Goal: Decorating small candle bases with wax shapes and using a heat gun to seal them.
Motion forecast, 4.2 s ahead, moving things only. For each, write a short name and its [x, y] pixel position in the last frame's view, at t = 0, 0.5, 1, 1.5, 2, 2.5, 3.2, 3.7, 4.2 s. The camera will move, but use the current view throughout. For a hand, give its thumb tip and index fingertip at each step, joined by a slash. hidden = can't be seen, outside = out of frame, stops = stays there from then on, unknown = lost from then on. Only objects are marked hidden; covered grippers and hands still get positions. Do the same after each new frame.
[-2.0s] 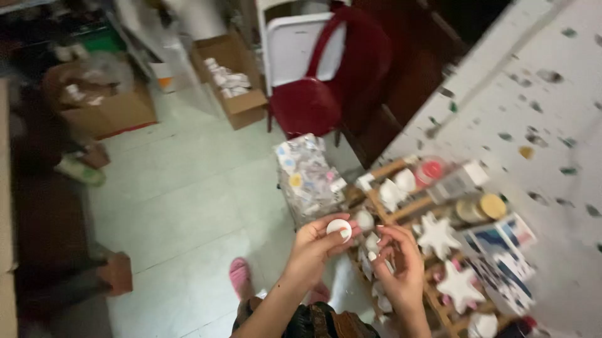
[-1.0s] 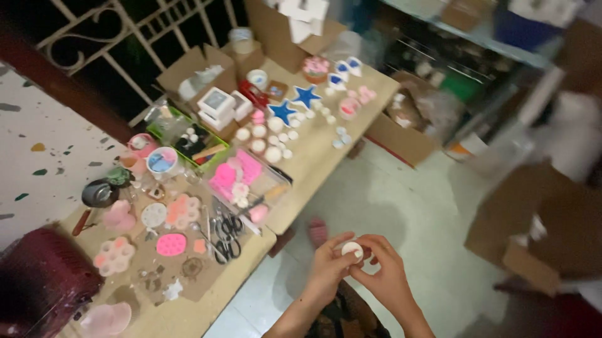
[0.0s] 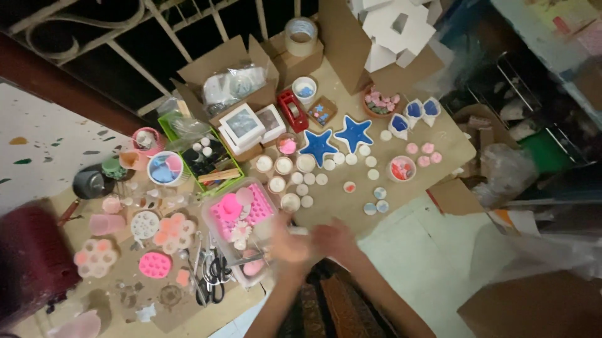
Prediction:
left hand: [299, 222]/[298, 213] [297, 230]/[297, 232] [331, 214]/[327, 212] [342, 217]/[342, 213] [366, 193]/[367, 188] [382, 162]/[395, 157] [364, 202]/[371, 199] [372, 178]/[381, 171] [358, 202]/[365, 194]
right hand: [335, 220]/[320, 227] [378, 207]/[382, 192] [372, 206]/[368, 193] [406, 173]/[405, 169] [403, 164]/[404, 164] [406, 162]/[401, 160] [372, 151]/[372, 148] [401, 165]/[398, 166] [415, 167]/[400, 168]

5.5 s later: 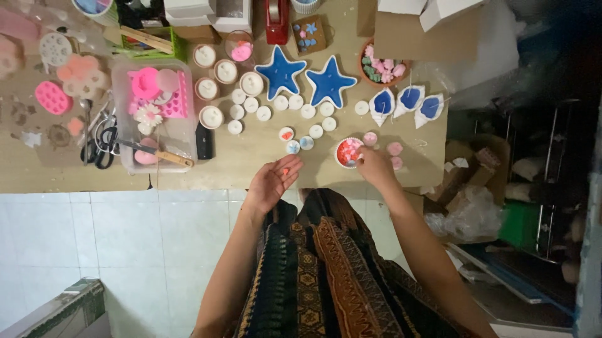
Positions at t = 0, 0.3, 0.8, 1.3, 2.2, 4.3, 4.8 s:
white tealight candle: [316, 131] [316, 131] [316, 131] [316, 131] [270, 125] outside outside
orange wax heart: [285, 172] [290, 169] [290, 167] [292, 179] [232, 188] outside hidden
orange wax heart: hidden hidden hidden [297, 177] [230, 190] outside hidden
left hand: [275, 161]/[293, 156] [277, 158]/[298, 151] [268, 154]/[301, 144] [289, 166]/[301, 169] [228, 170]/[243, 167] outside outside
right hand: [358, 159]/[357, 152] [359, 155]/[359, 154] [358, 152]/[361, 152] [303, 175]/[296, 167] [262, 139]/[263, 113] outside outside

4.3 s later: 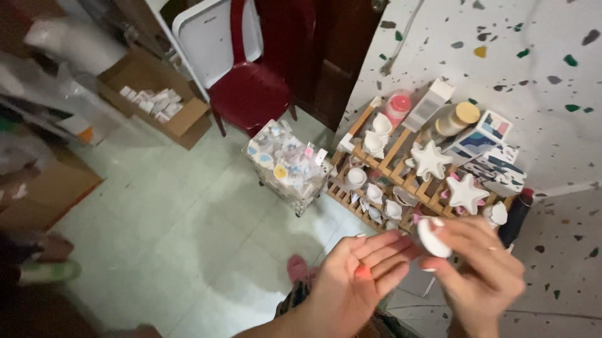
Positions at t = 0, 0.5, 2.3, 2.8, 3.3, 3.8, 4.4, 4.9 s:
white tealight candle: [433, 238] [340, 200] [273, 219] [265, 196] [318, 174] [361, 188] [415, 159] [429, 153]
orange wax heart: [364, 271] hidden hidden [266, 210] [316, 199] [347, 211] [380, 186] [408, 164]
orange wax heart: [359, 274] hidden [267, 231] [264, 211] [314, 204] [346, 216] [376, 193] [402, 173]
black heat gun with red nozzle: [516, 216] [516, 216] [516, 216] [516, 216] [516, 216] [516, 216] [568, 195] outside
left hand: [357, 238]/[397, 234] [329, 197]/[347, 196] [265, 227]/[272, 220] [249, 201]/[266, 190] [295, 179]/[324, 165] [348, 189]/[362, 180] [397, 159]/[415, 155] [405, 150]/[424, 148]
right hand: [423, 253]/[441, 228] [345, 210]/[350, 196] [314, 228]/[315, 225] [291, 225]/[291, 221] [344, 215]/[346, 208] [490, 242]/[487, 238] [536, 160]/[524, 158] outside

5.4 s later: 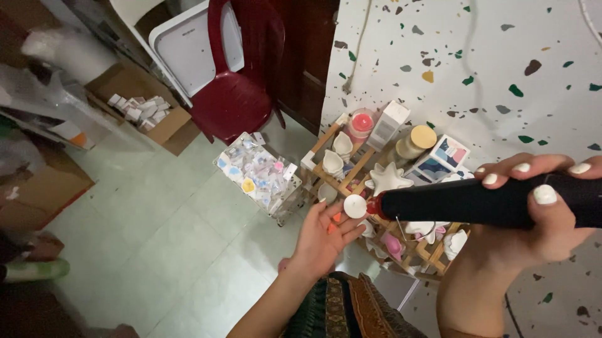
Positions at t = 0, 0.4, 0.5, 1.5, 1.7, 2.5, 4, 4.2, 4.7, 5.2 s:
white tealight candle: [355, 206] [355, 209] [355, 209] [356, 211] [353, 211] [367, 214] [375, 222] stops
orange wax heart: [338, 218] [336, 220] [336, 221] [337, 222] [337, 225] hidden [350, 246] stops
orange wax heart: [331, 228] [331, 232] [331, 232] [331, 234] [332, 233] hidden [342, 247] stops
black heat gun with red nozzle: [494, 202] [488, 215] [488, 217] [494, 220] [500, 235] [509, 270] [516, 280] stops
left hand: [322, 201]/[350, 201] [320, 203]/[352, 204] [319, 204]/[351, 205] [328, 208]/[353, 207] [333, 212]/[352, 206] [347, 229]/[364, 207] [334, 210]/[373, 215] stops
right hand: [542, 195]/[561, 173] [517, 203]/[543, 197] [516, 204]/[543, 200] [514, 203]/[547, 204] [568, 235]/[561, 223] outside [559, 292]/[590, 290] [558, 288]/[591, 288] stops

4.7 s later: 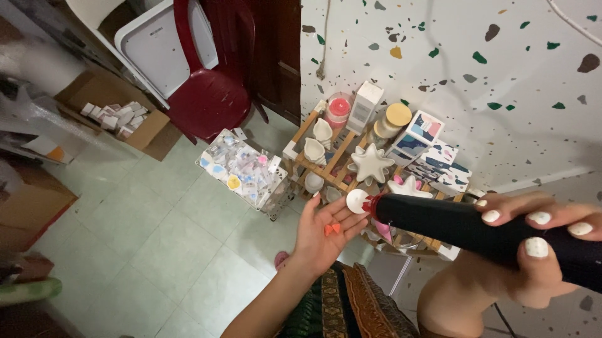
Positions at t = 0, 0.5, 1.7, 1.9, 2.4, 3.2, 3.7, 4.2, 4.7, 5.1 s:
white tealight candle: [357, 201] [358, 202] [364, 202] [371, 204] [381, 192] [359, 191] [360, 197] [367, 207] stops
orange wax heart: [337, 227] [337, 228] [342, 227] [348, 228] [355, 220] [350, 229] [380, 223] [375, 202] stops
orange wax heart: [328, 229] [329, 230] [334, 228] [339, 228] [346, 220] [333, 226] [331, 232] [336, 240] stops
black heat gun with red nozzle: [489, 234] [490, 233] [512, 240] [514, 240] [460, 226] [461, 220] stops
left hand: [317, 195]/[356, 196] [318, 194]/[358, 196] [325, 194]/[362, 198] [331, 192]/[369, 200] [329, 180]/[376, 188] [309, 188]/[358, 185] [310, 193]/[357, 193] [320, 198]/[365, 200] stops

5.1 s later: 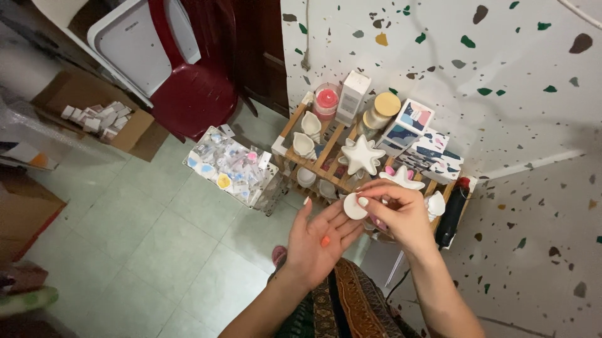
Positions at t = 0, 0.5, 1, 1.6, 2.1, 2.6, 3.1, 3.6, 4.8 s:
white tealight candle: [356, 206] [355, 199] [353, 195] [351, 193] [352, 195] [353, 197] [355, 200] [355, 201] [354, 214]
orange wax heart: [325, 240] [325, 234] [328, 238] [345, 227] [365, 199] [356, 200] [359, 202] [357, 206] [354, 217]
left hand: [308, 198]/[354, 198] [304, 192]/[354, 192] [301, 193]/[351, 189] [301, 191]/[348, 186] [305, 192]/[350, 190] [307, 196]/[353, 192] [311, 198]/[354, 194] [315, 198]/[353, 196] [345, 214]/[359, 205]
right hand: [363, 202]/[360, 195] [371, 210]/[371, 197] [336, 245]/[335, 233] [350, 237]/[350, 224] [373, 202]/[372, 194] [362, 205]/[364, 196] [361, 211]/[362, 202] [376, 212]/[372, 201] [374, 224]/[358, 215]

